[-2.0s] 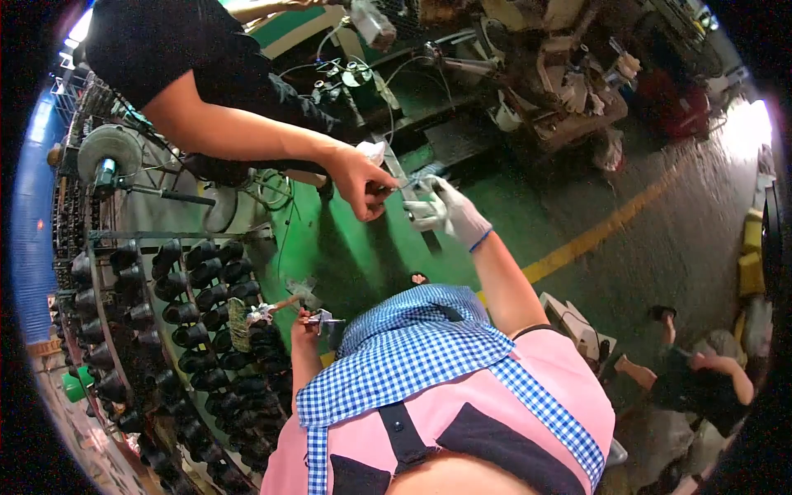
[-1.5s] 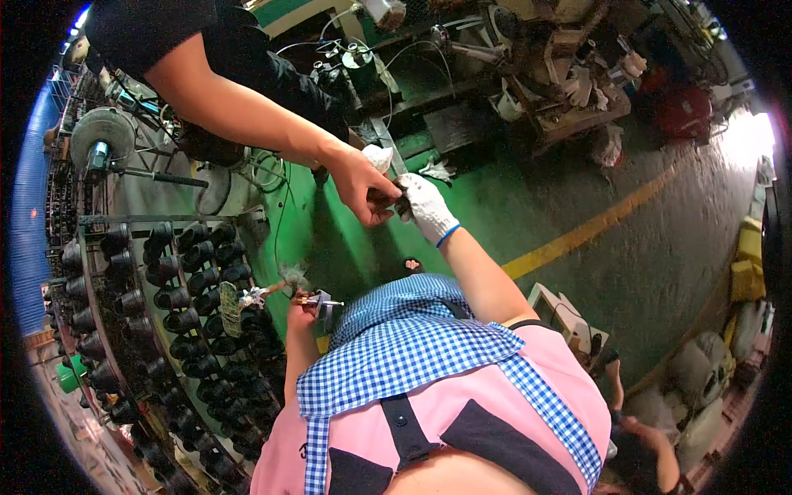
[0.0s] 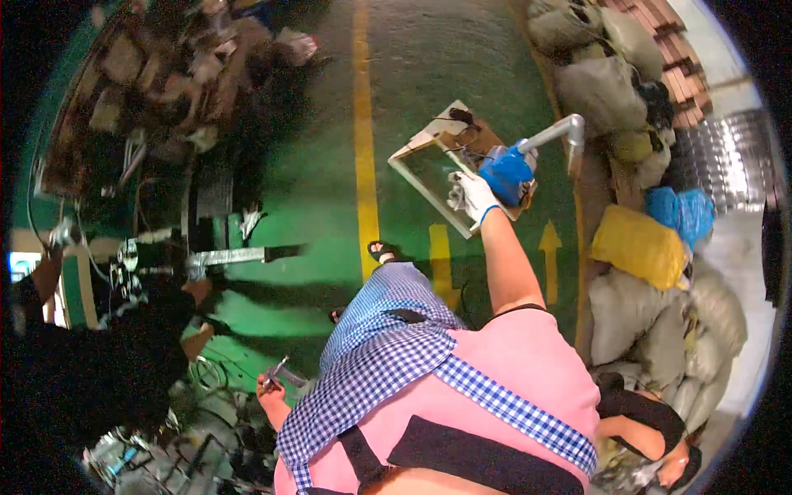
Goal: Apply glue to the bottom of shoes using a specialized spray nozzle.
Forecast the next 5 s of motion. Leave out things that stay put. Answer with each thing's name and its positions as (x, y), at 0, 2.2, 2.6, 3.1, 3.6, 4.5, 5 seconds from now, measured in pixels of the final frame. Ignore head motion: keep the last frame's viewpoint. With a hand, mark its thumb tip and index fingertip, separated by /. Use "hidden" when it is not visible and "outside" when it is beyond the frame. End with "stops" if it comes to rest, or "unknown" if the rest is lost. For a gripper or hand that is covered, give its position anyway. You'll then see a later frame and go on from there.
metal glue spray gun with hose: (280, 372) (294, 384) (300, 385) (304, 377) (307, 378) (324, 376) (319, 367)
small metal hand tool: (455, 196) (479, 173) (478, 176) (511, 136) (480, 163) (463, 156) hidden
left hand: (257, 376)/(261, 381) (278, 384)/(278, 378) (284, 389)/(285, 383) (286, 379)/(288, 375) (290, 383)/(292, 382) (307, 383)/(310, 385) (300, 379)/(302, 378)
right hand: (458, 173)/(454, 174) (485, 159)/(484, 158) (483, 166)/(487, 159) (504, 136)/(511, 133) (478, 163)/(482, 162) (464, 164)/(473, 158) (417, 186)/(421, 179)

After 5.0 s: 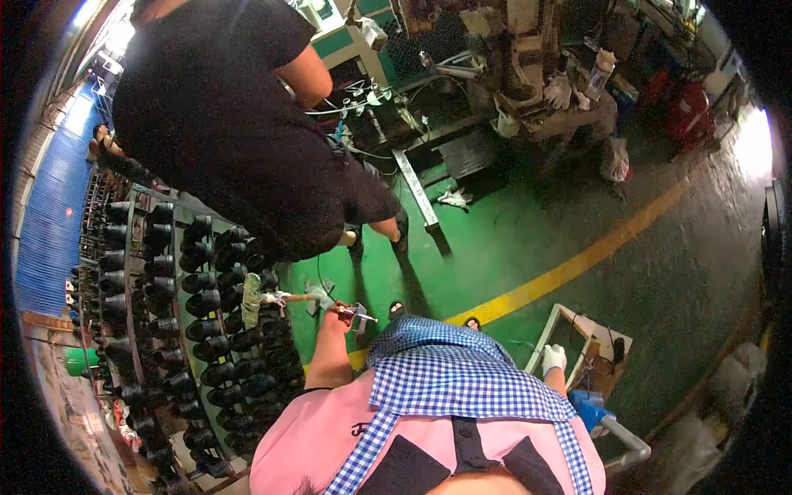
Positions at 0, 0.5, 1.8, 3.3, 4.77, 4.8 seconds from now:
metal glue spray gun with hose: (353, 314) (335, 335) (281, 357) (287, 354) stops
left hand: (336, 299)/(337, 302) (317, 312)/(319, 319) (275, 335)/(279, 332) (282, 331)/(286, 329) stops
right hand: (546, 346)/(553, 346) (526, 334)/(530, 332) (406, 353)/(409, 345) (384, 345)/(394, 344) (391, 346)/(401, 344) (390, 346)/(401, 343)

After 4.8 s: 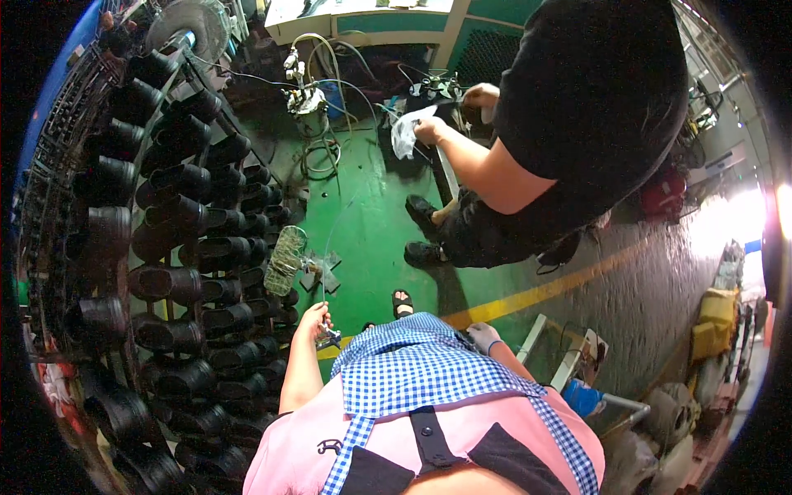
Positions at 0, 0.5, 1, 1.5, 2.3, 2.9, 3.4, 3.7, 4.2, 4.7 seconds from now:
metal glue spray gun with hose: (327, 333) (328, 333) (328, 334) (339, 308) (333, 316) (317, 322) (334, 322) (321, 330) (310, 354) (322, 328)
black loafer shoe: hidden hidden hidden hidden hidden (265, 470) (269, 445) (283, 472) (278, 423) (285, 353)
left hand: (325, 305)/(326, 303) (325, 306)/(327, 303) (326, 306)/(327, 304) (320, 280)/(332, 274) (310, 374)/(302, 362) (281, 494)/(274, 493) (280, 453)/(277, 458) (291, 480)/(302, 480) (335, 435)/(328, 437) (317, 388)/(305, 374)
right hand: (468, 330)/(471, 327) (468, 331)/(471, 330) (466, 331)/(469, 331) (363, 328)/(360, 299) (333, 338)/(323, 333) (316, 334)/(312, 330) (330, 336)/(326, 329) (321, 344)/(320, 339) (311, 362)/(309, 367) (317, 349)/(302, 336)

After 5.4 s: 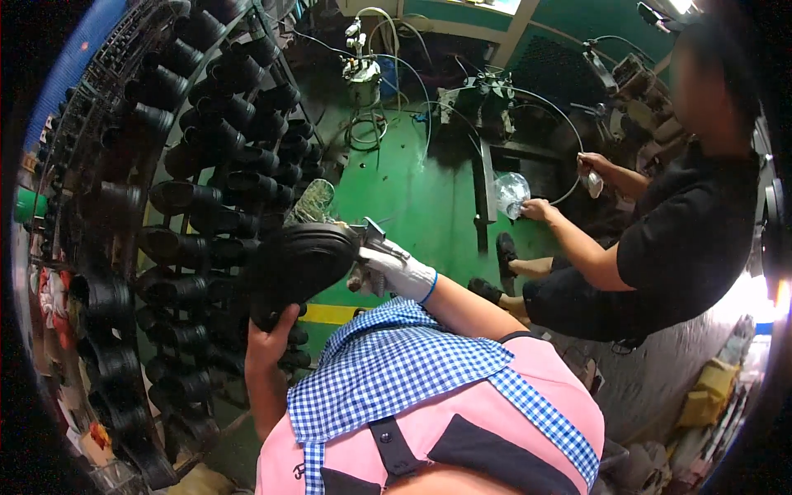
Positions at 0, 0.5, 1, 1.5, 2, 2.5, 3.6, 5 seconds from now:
metal glue spray gun with hose: (372, 235) (352, 237) (358, 242) (375, 220) (371, 224) (393, 213) (390, 220) (350, 197)
black loafer shoe: (301, 266) (305, 243) (305, 243) (315, 252) (317, 260) (298, 253) (309, 265) (311, 200)
left hand: (288, 305)/(280, 284) (268, 253)/(289, 228) (304, 264)/(308, 249) (322, 276)/(321, 258) (310, 271)/(303, 250) (273, 254)/(290, 240) (313, 271)/(321, 258) (311, 280)/(299, 265)
right hand: (355, 251)/(343, 235) (345, 266)/(341, 223) (343, 270)/(336, 243) (361, 235)/(353, 224) (362, 238)/(355, 223) (387, 217)/(377, 206) (378, 227)/(371, 223) (338, 195)/(339, 191)

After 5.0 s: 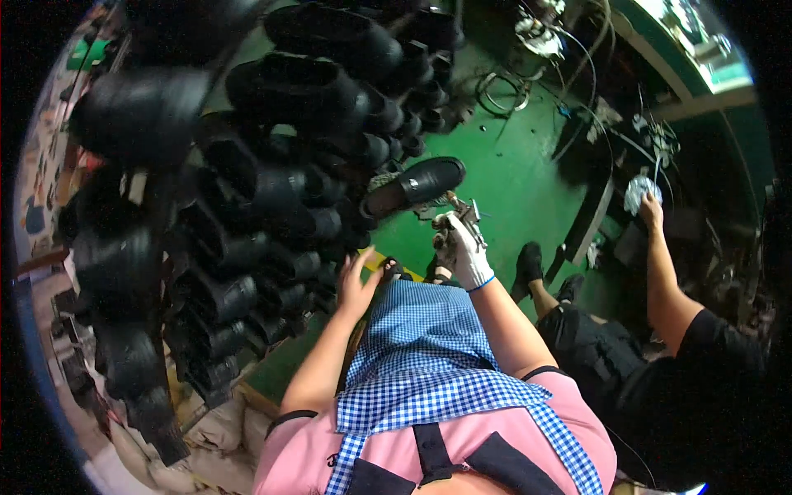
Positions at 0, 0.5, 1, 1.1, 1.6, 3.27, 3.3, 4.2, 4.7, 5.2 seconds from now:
metal glue spray gun with hose: (463, 218) (372, 153) (363, 140) (370, 140) (357, 119) (316, 45) (320, 45) (405, 201) (419, 181) (406, 145)
wheeled metal rack of black shoes: (247, 186) (239, 206) (281, 146) (282, 140) (262, 132) (236, 90) (238, 86) (300, 120) stops
left hand: (374, 273)/(369, 251) (273, 440)/(276, 430) (205, 394)/(207, 384) (199, 380)/(201, 370) (178, 362)/(182, 356) (126, 274)/(129, 266) (126, 275)/(129, 267) (399, 172)/(420, 188) (444, 155)/(450, 163) (428, 122)/(435, 138)
right hand: (450, 214)/(453, 197) (373, 135)/(364, 137) (351, 136)/(351, 141) (353, 137)/(354, 139) (347, 110)/(341, 117) (300, 44)/(314, 43) (302, 46)/(318, 42) (389, 207)/(408, 196) (422, 337)/(424, 340) (360, 355)/(361, 355)

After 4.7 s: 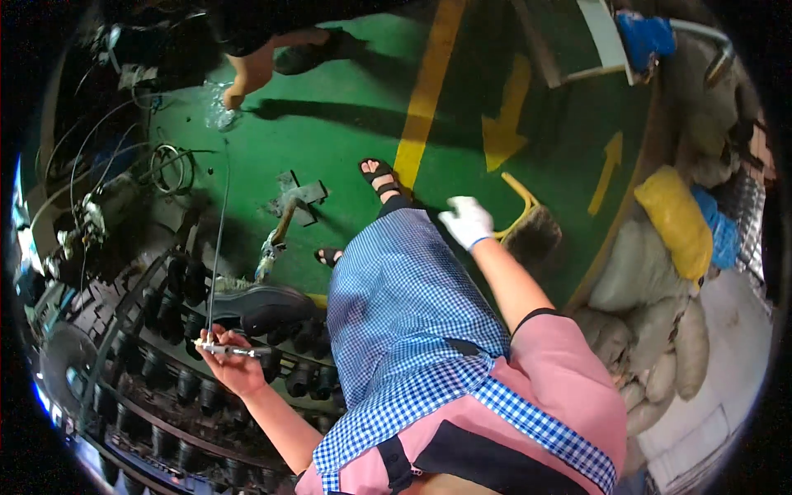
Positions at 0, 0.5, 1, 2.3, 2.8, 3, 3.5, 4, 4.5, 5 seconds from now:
metal glue spray gun with hose: (231, 350) (219, 352) (217, 362) (260, 397) (335, 355) (340, 353) (340, 344) (338, 340) (341, 337) (315, 252)
small stool with yellow legs: (530, 229) (528, 228) (519, 236) (403, 155) hidden hidden hidden hidden hidden hidden
left hand: (197, 348)/(202, 328) (192, 344)/(199, 329) (190, 355)/(193, 338) (232, 399)/(229, 386) (313, 380)/(308, 369) (319, 375)/(310, 356) (334, 367)/(327, 348) (328, 357)/(324, 338) (331, 352)/(333, 335) (246, 330)/(220, 338)
right hand: (443, 218)/(451, 207) (504, 234)/(504, 229) (492, 259)/(494, 252) (404, 151)/(407, 147) (344, 331)/(318, 340) (351, 338)/(328, 355) (346, 340)/(324, 331) (371, 346)/(327, 332) (364, 347)/(330, 333) (309, 268)/(298, 250)

